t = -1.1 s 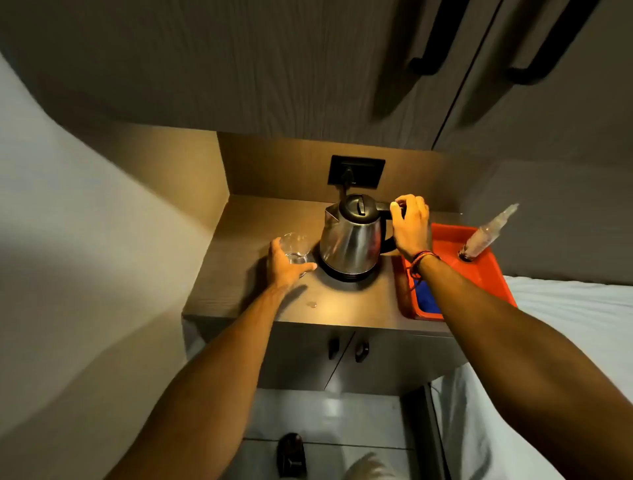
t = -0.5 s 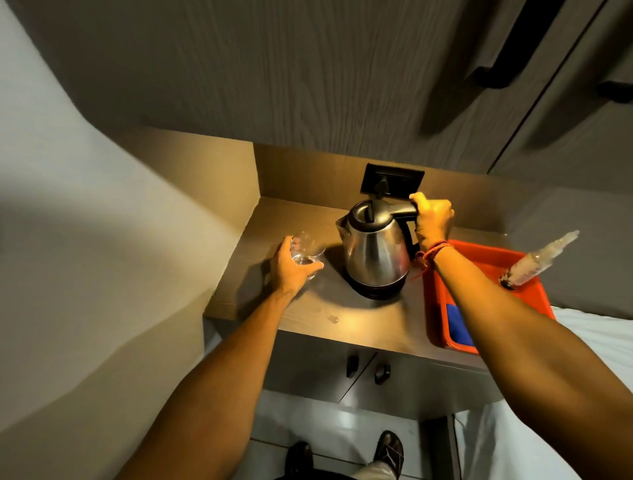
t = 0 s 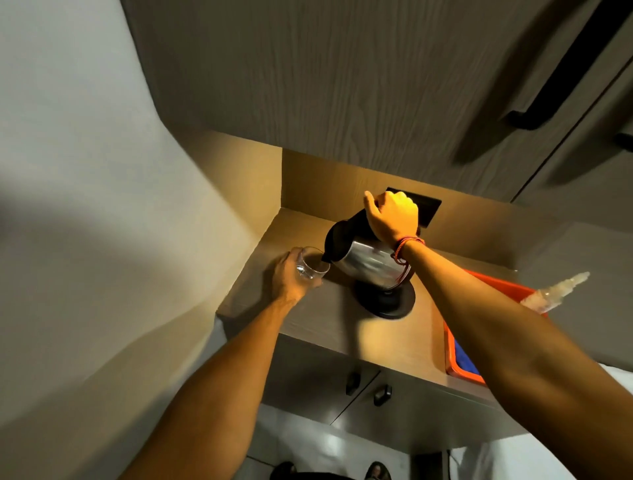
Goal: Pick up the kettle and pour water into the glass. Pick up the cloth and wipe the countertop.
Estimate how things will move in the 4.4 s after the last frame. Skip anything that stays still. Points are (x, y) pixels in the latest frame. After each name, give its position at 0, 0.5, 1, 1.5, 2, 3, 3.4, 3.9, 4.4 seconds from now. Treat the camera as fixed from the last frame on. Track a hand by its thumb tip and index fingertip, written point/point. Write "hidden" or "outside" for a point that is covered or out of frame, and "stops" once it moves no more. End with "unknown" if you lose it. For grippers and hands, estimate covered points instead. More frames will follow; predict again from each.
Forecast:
stainless steel electric kettle: (370, 254) (353, 252) (348, 254) (368, 254) (397, 268) stops
clear drinking glass: (312, 265) (305, 269) (302, 270) (309, 265) (338, 255) (331, 268) stops
folded blue cloth: (465, 359) (465, 359) (465, 359) (465, 359) (465, 359) (465, 359) (480, 362) (480, 352) (403, 323)
left hand: (323, 280)/(307, 256) (316, 286)/(302, 255) (312, 287)/(299, 254) (323, 282)/(306, 256) (352, 272)/(332, 245) (401, 228)/(390, 213) (477, 337)/(476, 335) (471, 328)/(466, 324) (400, 312)/(397, 312)
right hand: (368, 191)/(378, 217) (332, 198)/(352, 219) (323, 202)/(344, 223) (383, 197)/(391, 221) (450, 234)/(447, 247) (475, 279)/(464, 280) (492, 349)/(491, 348) (487, 335)/(486, 335) (412, 313)/(410, 310)

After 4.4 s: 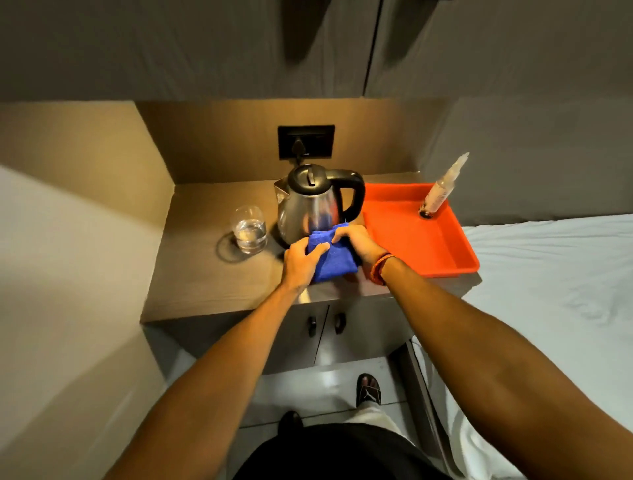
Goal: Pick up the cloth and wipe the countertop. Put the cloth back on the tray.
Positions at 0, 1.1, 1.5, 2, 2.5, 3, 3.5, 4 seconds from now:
clear drinking glass: (249, 230) (246, 227) (181, 249) (149, 250) (169, 245) (225, 229) (247, 231) (245, 237)
folded blue cloth: (332, 254) (285, 277) (258, 254) (217, 260) (259, 256) (281, 275) (287, 281) (314, 267)
left hand: (325, 246)/(323, 247) (265, 235)/(234, 221) (207, 254)/(168, 241) (177, 251)/(132, 243) (195, 248)/(151, 237) (247, 240)/(213, 221) (266, 246)/(233, 221) (296, 252)/(291, 268)
right hand: (334, 242)/(332, 240) (265, 287)/(270, 261) (241, 256)/(247, 233) (192, 274)/(195, 250) (237, 264)/(245, 241) (267, 289)/(269, 261) (287, 279)/(310, 265) (308, 264)/(312, 260)

